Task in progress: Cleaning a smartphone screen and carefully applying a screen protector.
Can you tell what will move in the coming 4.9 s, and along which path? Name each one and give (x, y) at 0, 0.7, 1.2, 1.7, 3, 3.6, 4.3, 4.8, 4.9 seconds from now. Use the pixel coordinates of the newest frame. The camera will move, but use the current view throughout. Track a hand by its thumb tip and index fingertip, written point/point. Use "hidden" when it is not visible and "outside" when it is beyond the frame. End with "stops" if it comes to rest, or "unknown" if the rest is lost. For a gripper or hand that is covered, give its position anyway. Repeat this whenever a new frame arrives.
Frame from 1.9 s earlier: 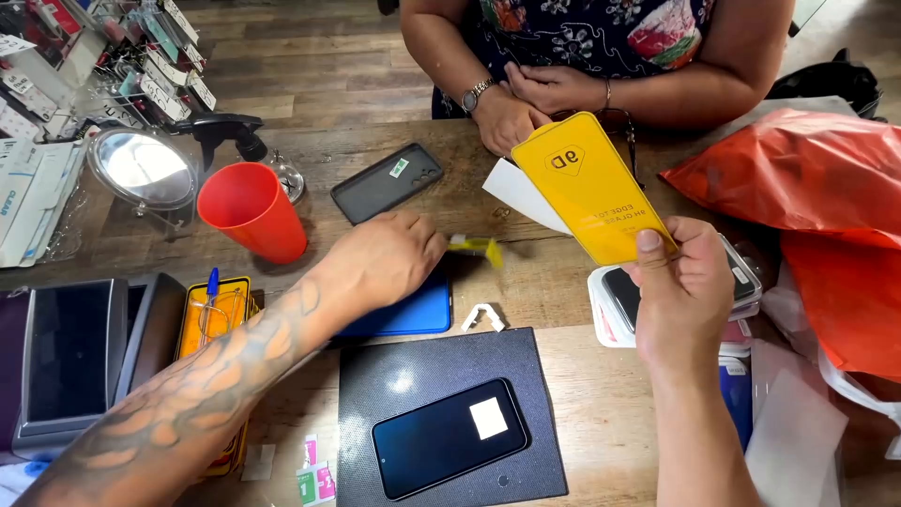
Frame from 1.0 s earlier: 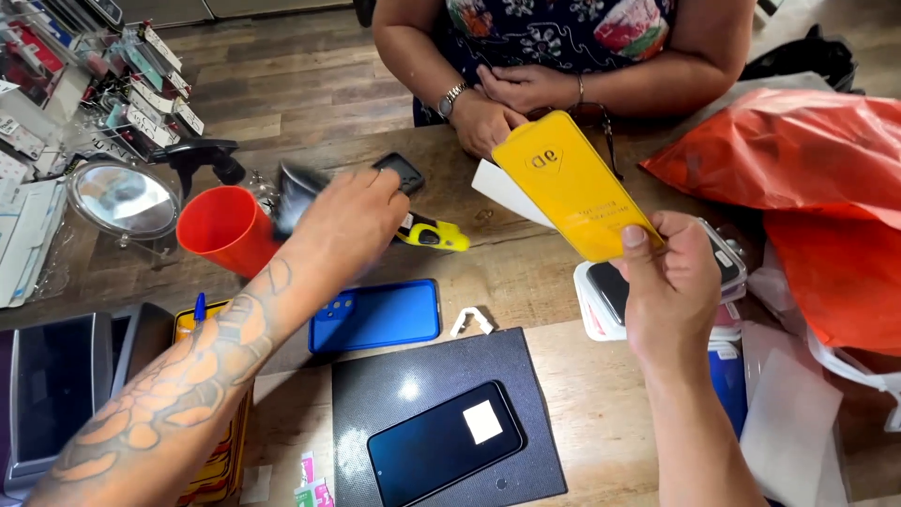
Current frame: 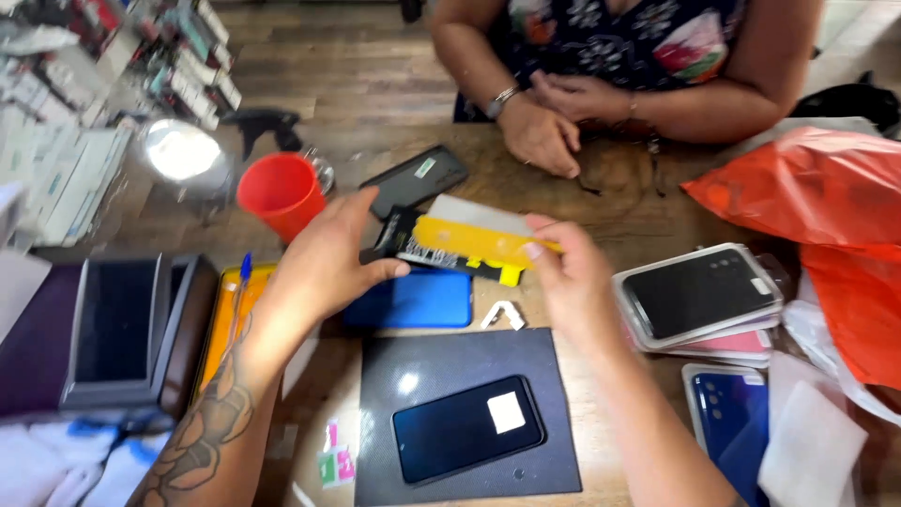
clear glass screen protector with black border: (479, 242) outside outside outside outside hidden hidden hidden hidden
yellow 9D backing sheet: (479, 242) outside outside outside outside hidden hidden hidden hidden
small white cleaning wipe: (505, 413) (505, 413) (466, 423) (414, 465) (396, 421) (460, 401) (500, 384) (422, 406) (501, 383)
left hand: (404, 268)/(370, 187) outside outside outside outside outside outside outside outside
right hand: (531, 246)/(529, 236) (507, 494)/(512, 417) (454, 492)/(450, 424) outside/(402, 478) (381, 481)/(383, 430) (443, 450)/(449, 399) (475, 426)/(490, 383) (411, 460)/(411, 411) (483, 433)/(489, 392)

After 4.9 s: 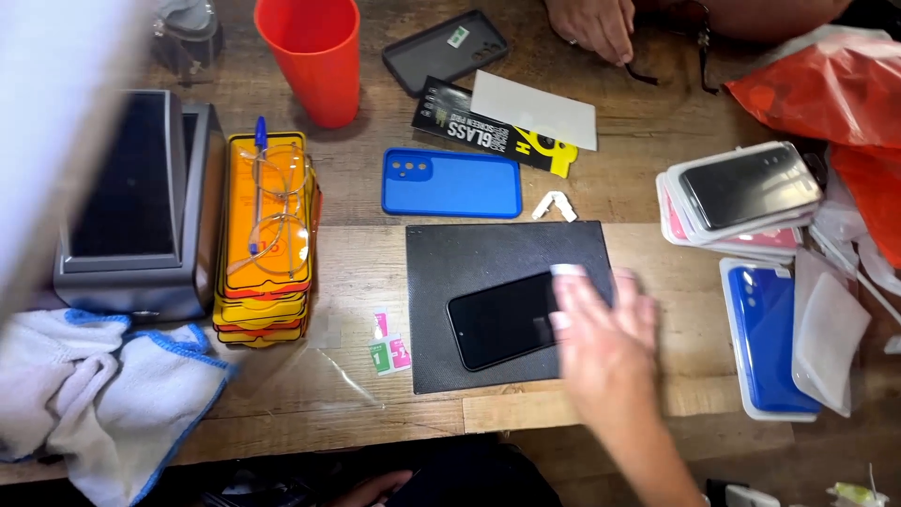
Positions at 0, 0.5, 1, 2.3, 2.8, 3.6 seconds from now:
small white cleaning wipe: (567, 275) (471, 303) (549, 306) (573, 315) (461, 330) (549, 271)
right hand: (558, 320)/(559, 282) (468, 361)/(463, 317) (510, 371)/(508, 324) (574, 362)/(569, 320) (457, 390)/(453, 342) (535, 319)/(541, 276)

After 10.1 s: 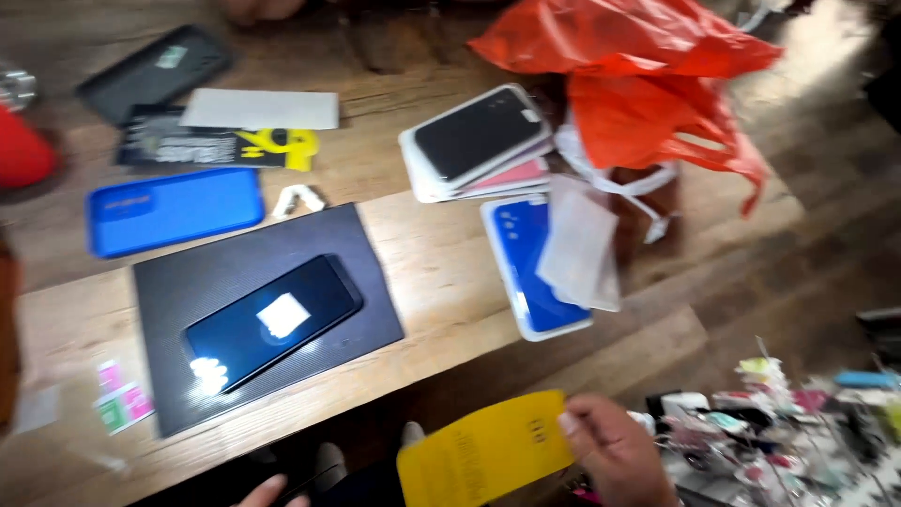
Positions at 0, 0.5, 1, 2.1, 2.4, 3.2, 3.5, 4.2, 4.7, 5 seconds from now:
clear glass screen protector with black border: hidden hidden outside outside outside (101, 496) (106, 478) (115, 445) (170, 371) (209, 340)
yellow 9D backing sheet: (487, 451) (798, 246) hidden hidden hidden hidden hidden hidden hidden hidden
small white cleaning wipe: (283, 315) (283, 315) (283, 315) (230, 348) (249, 344) (283, 284) (222, 306) (352, 282) (356, 291) (398, 272)
right hand: (573, 419)/(563, 419) (829, 277)/(834, 275) unknown

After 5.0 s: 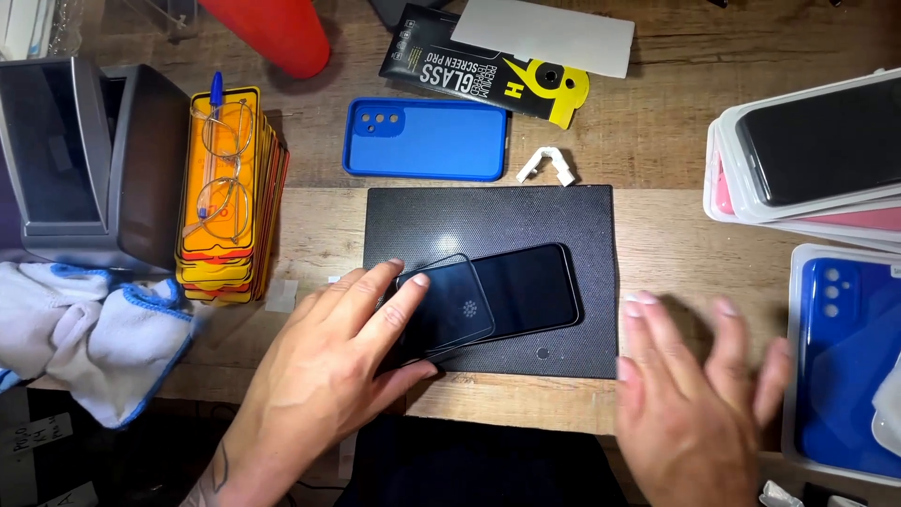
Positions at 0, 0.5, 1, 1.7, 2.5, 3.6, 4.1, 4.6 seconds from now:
clear glass screen protector with black border: (422, 314) (479, 291) (507, 284) (501, 321) (476, 319) (489, 318) (490, 321) (495, 323)
small white cleaning wipe: (638, 300) (718, 254) stops
black smartphone: (496, 297) (496, 297) (496, 297) (504, 330) (493, 320) stops
dark textured work mat: (490, 280) (490, 280) (490, 280) (494, 300) (494, 282) stops
left hand: (432, 368)/(420, 280) (489, 349)/(490, 259) (513, 347)/(518, 248) (481, 391)/(509, 259) (396, 371)/(396, 263) (418, 369)/(390, 270) (418, 369)/(390, 273) (417, 367)/(399, 269)
right hand: (623, 357)/(631, 306) (681, 313)/(719, 263) (532, 364)/(550, 214) (520, 390)/(556, 271) (525, 387)/(569, 260) (542, 384)/(590, 256) (552, 386)/(591, 267) (569, 377)/(591, 274)

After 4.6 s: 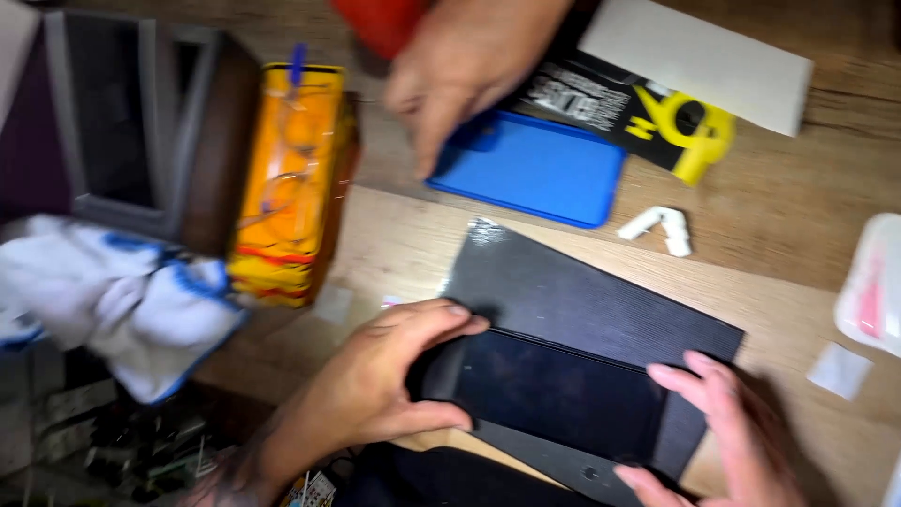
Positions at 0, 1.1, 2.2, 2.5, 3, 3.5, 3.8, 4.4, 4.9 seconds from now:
left hand: (468, 431)/(466, 316) (452, 421)/(468, 306) (452, 413)/(463, 309) (464, 408)/(467, 308) (452, 403)/(458, 295) (457, 411)/(472, 311) (466, 409)/(477, 313) (452, 415)/(459, 308) (459, 410)/(464, 298)
right hand: (623, 464)/(678, 365) (621, 460)/(713, 363) (622, 467)/(714, 353) (624, 466)/(712, 358) (665, 443)/(703, 365) (680, 459)/(713, 366) (622, 457)/(699, 359) (621, 470)/(658, 376) (707, 454)/(722, 372)

